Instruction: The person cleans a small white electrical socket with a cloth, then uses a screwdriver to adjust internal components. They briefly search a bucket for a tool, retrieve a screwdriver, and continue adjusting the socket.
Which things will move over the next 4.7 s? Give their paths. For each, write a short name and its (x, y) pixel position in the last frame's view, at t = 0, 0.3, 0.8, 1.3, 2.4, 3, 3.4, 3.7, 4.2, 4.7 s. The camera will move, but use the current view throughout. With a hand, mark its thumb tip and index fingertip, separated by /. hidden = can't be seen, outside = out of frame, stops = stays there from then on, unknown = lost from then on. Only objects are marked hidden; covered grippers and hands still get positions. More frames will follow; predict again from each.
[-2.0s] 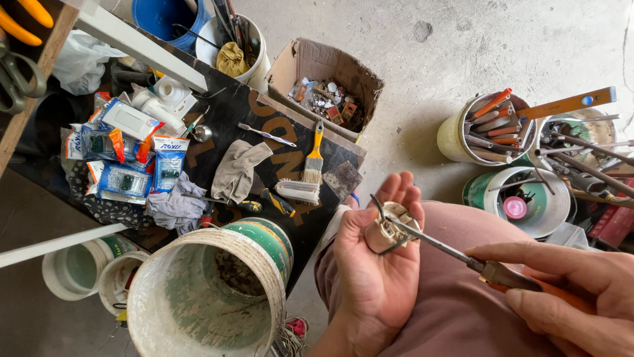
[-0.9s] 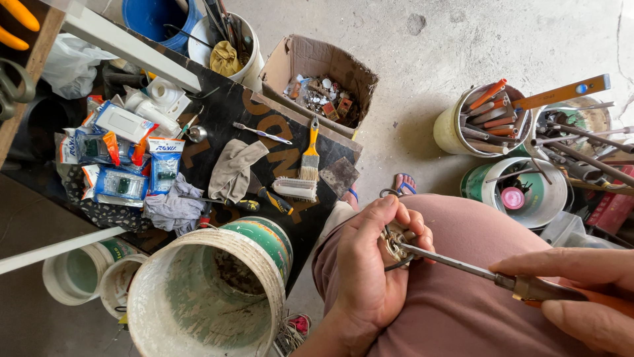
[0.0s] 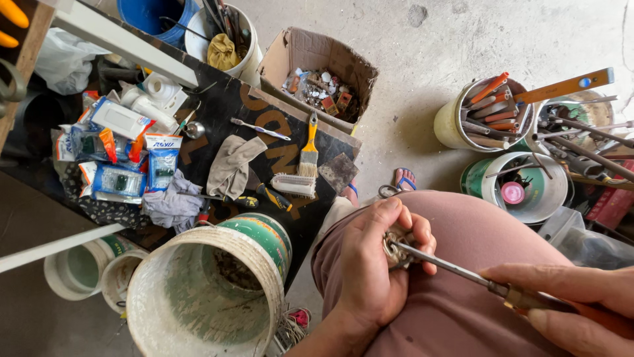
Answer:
screwdriver with orange and black handle: (510, 293) (500, 284) (518, 296) (522, 288) (502, 290) (501, 300) (496, 296) (497, 299) stops
left hand: (386, 202)/(403, 223) (383, 198)/(408, 221) (384, 203)/(408, 222) (381, 199)/(406, 219) (376, 196)/(401, 214) (372, 201)/(390, 216) (377, 200)/(395, 217) (380, 202)/(395, 220) (380, 198)/(398, 216) (377, 202)/(392, 221)
right hand: (548, 315)/(511, 278) (550, 325)/(514, 280) (562, 322)/(526, 281) (561, 314)/(524, 274) (531, 309)/(496, 273) (536, 315)/(502, 278) (530, 313)/(499, 273) (537, 313)/(504, 276) stops

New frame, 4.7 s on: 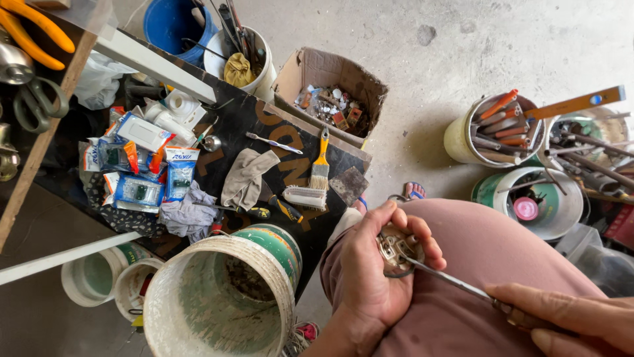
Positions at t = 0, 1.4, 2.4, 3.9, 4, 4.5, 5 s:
small white lamp socket with black wires: (398, 250) (387, 220) (448, 239) (468, 247) (469, 247) (469, 251) (418, 226)
screwdriver with orange and black handle: (505, 308) (539, 228) (502, 245) (489, 259) (487, 258) (487, 261) (556, 198)
left hand: (381, 206)/(395, 226) (363, 166)/(386, 183) (387, 148)/(410, 182) (399, 189)/(413, 214) (399, 189)/(413, 214) (396, 192)/(410, 217) (340, 183)/(396, 182)
right hand: (543, 323)/(508, 284) (574, 276)/(536, 210) (534, 269)/(498, 228) (534, 289)/(491, 250) (536, 291)/(490, 251) (527, 291)/(483, 253) (561, 237)/(532, 179)

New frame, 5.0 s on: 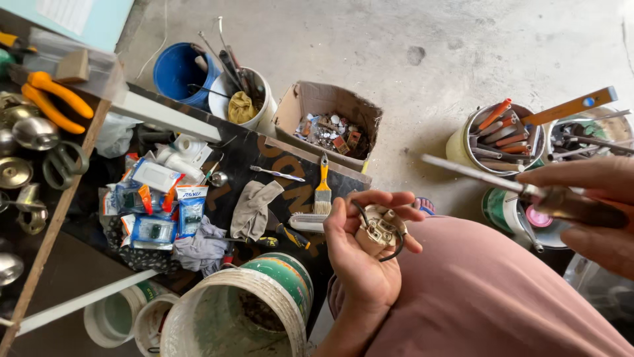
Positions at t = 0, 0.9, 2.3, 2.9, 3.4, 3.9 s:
small white lamp socket with black wires: (379, 231) (530, 109) outside outside outside outside
screwdriver with orange and black handle: (540, 195) (547, 160) outside outside outside outside
left hand: (332, 200)/(382, 195) (418, 121)/(454, 122) outside outside outside outside
right hand: (551, 232)/(514, 179) (547, 187)/(548, 156) outside outside outside outside

